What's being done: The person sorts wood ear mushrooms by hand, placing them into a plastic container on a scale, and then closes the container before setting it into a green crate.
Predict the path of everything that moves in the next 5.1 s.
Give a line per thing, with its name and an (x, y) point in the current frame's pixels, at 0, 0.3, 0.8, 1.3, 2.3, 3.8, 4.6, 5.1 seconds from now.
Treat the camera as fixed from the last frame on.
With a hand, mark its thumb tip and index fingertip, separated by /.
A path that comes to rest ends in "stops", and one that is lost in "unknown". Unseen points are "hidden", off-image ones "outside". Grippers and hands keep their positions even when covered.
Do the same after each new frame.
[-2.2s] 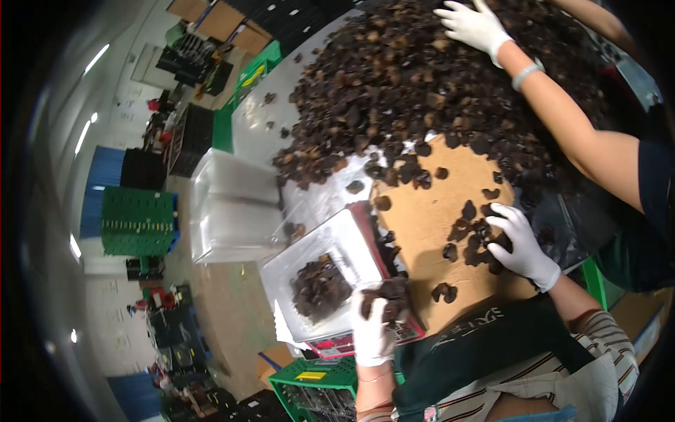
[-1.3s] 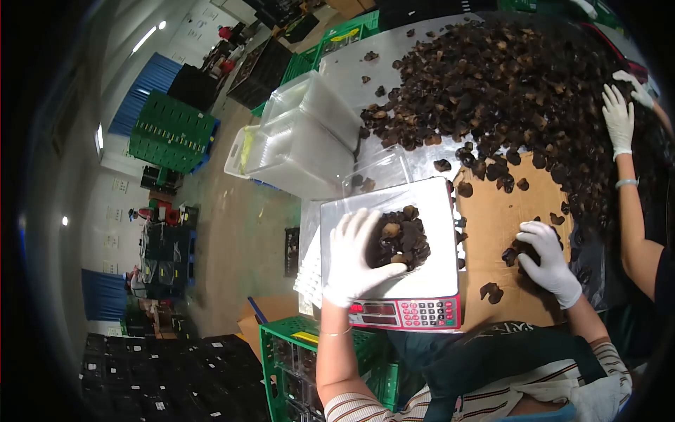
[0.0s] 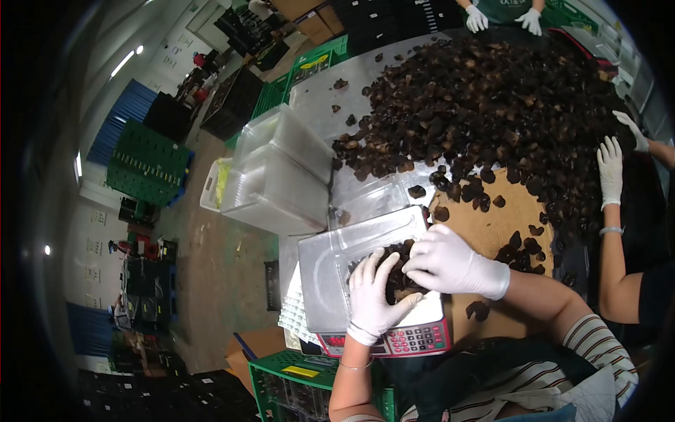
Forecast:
clear plastic clamshell container: (392, 266) (392, 266) (392, 266) (392, 266) (392, 266) (486, 323) (314, 382) (322, 405)
handful of wood ear mushrooms: (399, 274) (399, 274) (399, 274) (399, 274) (399, 274) (544, 310) (312, 399) (321, 407)
left hand: (418, 297)/(392, 252) (395, 304)/(357, 258) (321, 308)/(302, 289) (337, 306)/(317, 287) (304, 315)/(282, 300) (436, 333)/(426, 302) (325, 413)/(297, 404) (329, 421)/(332, 421)
right hand: (412, 276)/(413, 271) (463, 236)/(459, 234) (468, 265)/(460, 257) (422, 282)/(421, 272) (497, 232)/(487, 220) (508, 274)/(512, 272) (475, 305)/(465, 296) (476, 286)/(467, 280)

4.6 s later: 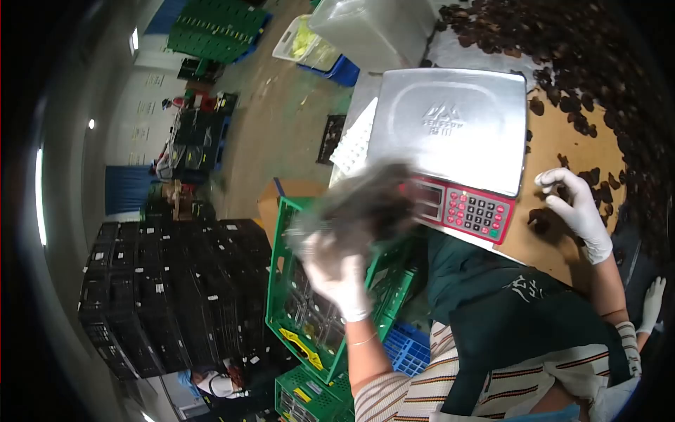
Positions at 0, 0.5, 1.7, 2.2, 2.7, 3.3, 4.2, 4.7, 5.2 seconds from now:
clear plastic clamshell container: (356, 209) (338, 265) hidden hidden hidden hidden hidden hidden hidden
clear plastic clamshell container: hidden hidden hidden (338, 13) outside (448, 121) (465, 122) stops
handful of wood ear mushrooms: (356, 209) (338, 265) hidden hidden hidden hidden hidden hidden hidden
handful of wood ear mushrooms: hidden hidden (584, 207) (584, 207) (584, 207) (584, 207) (579, 214) (590, 209) (598, 221)
left hand: (350, 256)/(322, 237) (338, 285)/(339, 287) (304, 76)/(298, 70) (313, 18)/(308, 18) (291, 10)/(286, 16) (409, 125)/(395, 97) (560, 226)/(573, 209) (463, 167)/(459, 146) (576, 214)/(579, 179)
right hand: (550, 201)/(544, 185) (555, 184)/(549, 173) (594, 197)/(604, 174) (592, 162)/(595, 146) (584, 150)/(583, 141) (545, 121)/(545, 112) (587, 231)/(586, 226) (578, 255)/(594, 226) (609, 197)/(613, 186)

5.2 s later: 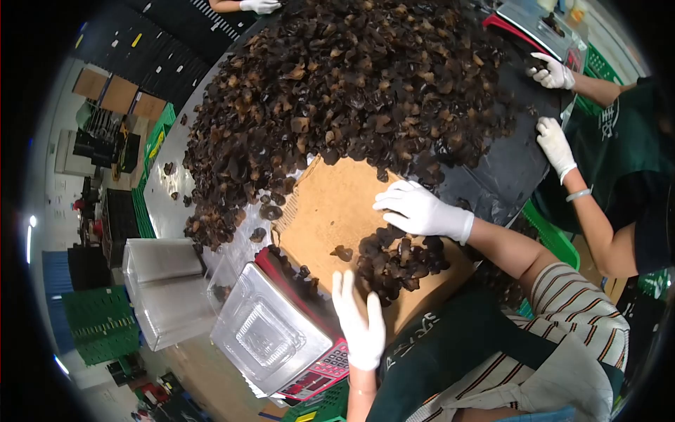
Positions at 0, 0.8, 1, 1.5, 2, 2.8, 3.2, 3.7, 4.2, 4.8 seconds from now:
handful of wood ear mushrooms: (398, 264) (389, 268) (392, 267) (386, 262) (296, 343) (264, 345) stops
handful of wood ear mushrooms: hidden hidden hidden hidden (388, 276) (388, 276) (388, 276) (375, 287) (372, 277) (377, 308)
left hand: (373, 296)/(345, 274) (369, 273)/(366, 256) (367, 274)/(362, 257) (396, 277)/(377, 259) (311, 340)/(291, 340) (285, 355)/(230, 356) (282, 363)/(231, 361) (357, 306)/(339, 283) (370, 272)/(361, 260) (356, 289)/(372, 279)
right hand: (391, 219)/(383, 207) (401, 286)/(394, 269) (418, 264)/(406, 252) (400, 272)/(372, 250) (379, 212)/(378, 211) (244, 360)/(235, 349) (320, 262)/(311, 249) (390, 304)/(389, 297) (408, 236)/(402, 235) (369, 319)/(352, 310)

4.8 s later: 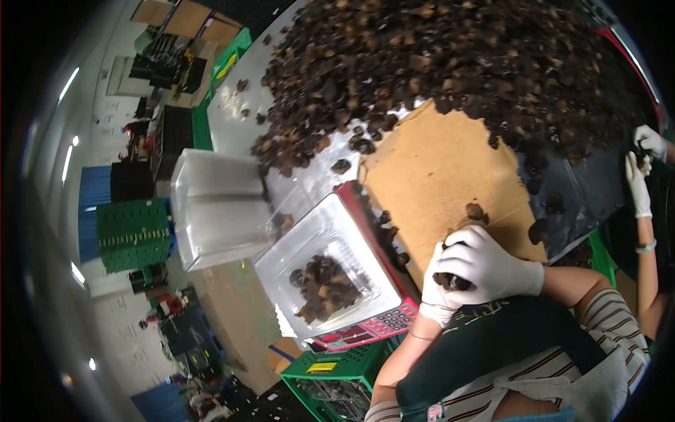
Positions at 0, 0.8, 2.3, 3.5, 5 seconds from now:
handful of wood ear mushrooms: (454, 276) (336, 300) hidden hidden hidden
left hand: (444, 251)/(462, 245) (317, 295)/(300, 289) (477, 222)/(482, 226) (289, 300)/(285, 300) (347, 300)/(303, 273)
right hand: (454, 288)/(443, 274) (501, 216)/(503, 210) (535, 200)/(532, 197) (461, 207)/(461, 195) (345, 229)/(342, 226)

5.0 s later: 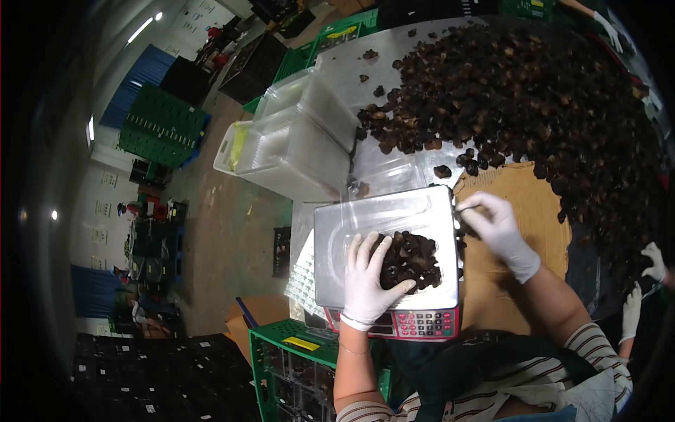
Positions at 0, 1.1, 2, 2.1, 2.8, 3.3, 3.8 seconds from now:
clear plastic clamshell container: (402, 256) (395, 259) (409, 275) (410, 278) (427, 348) (287, 407) (292, 401)
handful of wood ear mushrooms: (406, 261) (406, 261) (409, 277) (410, 280) (428, 346) (287, 407) (292, 400)
left hand: (411, 284)/(387, 239) (367, 300)/(337, 273) (384, 322)/(375, 314) (387, 324)/(376, 317) (376, 353)/(366, 350) outside (303, 405)/(293, 406)
right hand: (461, 218)/(457, 214) (447, 202)/(444, 182) (466, 285)/(462, 270) (469, 285)/(465, 271) (454, 291)/(460, 293) (447, 313)/(436, 309) (477, 278)/(467, 271)

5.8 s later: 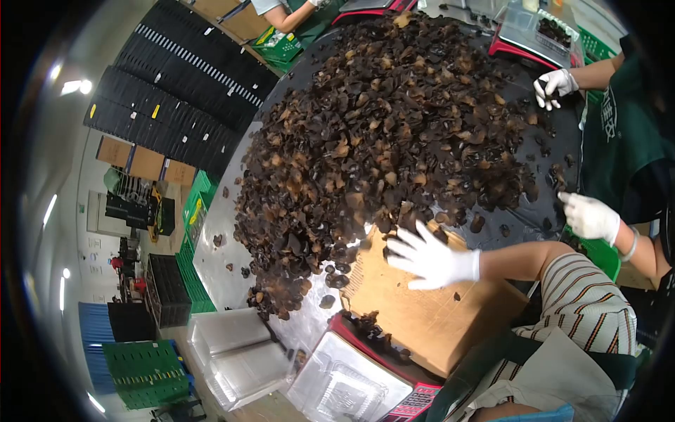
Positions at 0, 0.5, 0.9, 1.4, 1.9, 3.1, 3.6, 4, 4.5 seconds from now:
handful of wood ear mushrooms: hidden (448, 292) (454, 318) (445, 327) (453, 321) (442, 330) (434, 329) (435, 333) (439, 334)

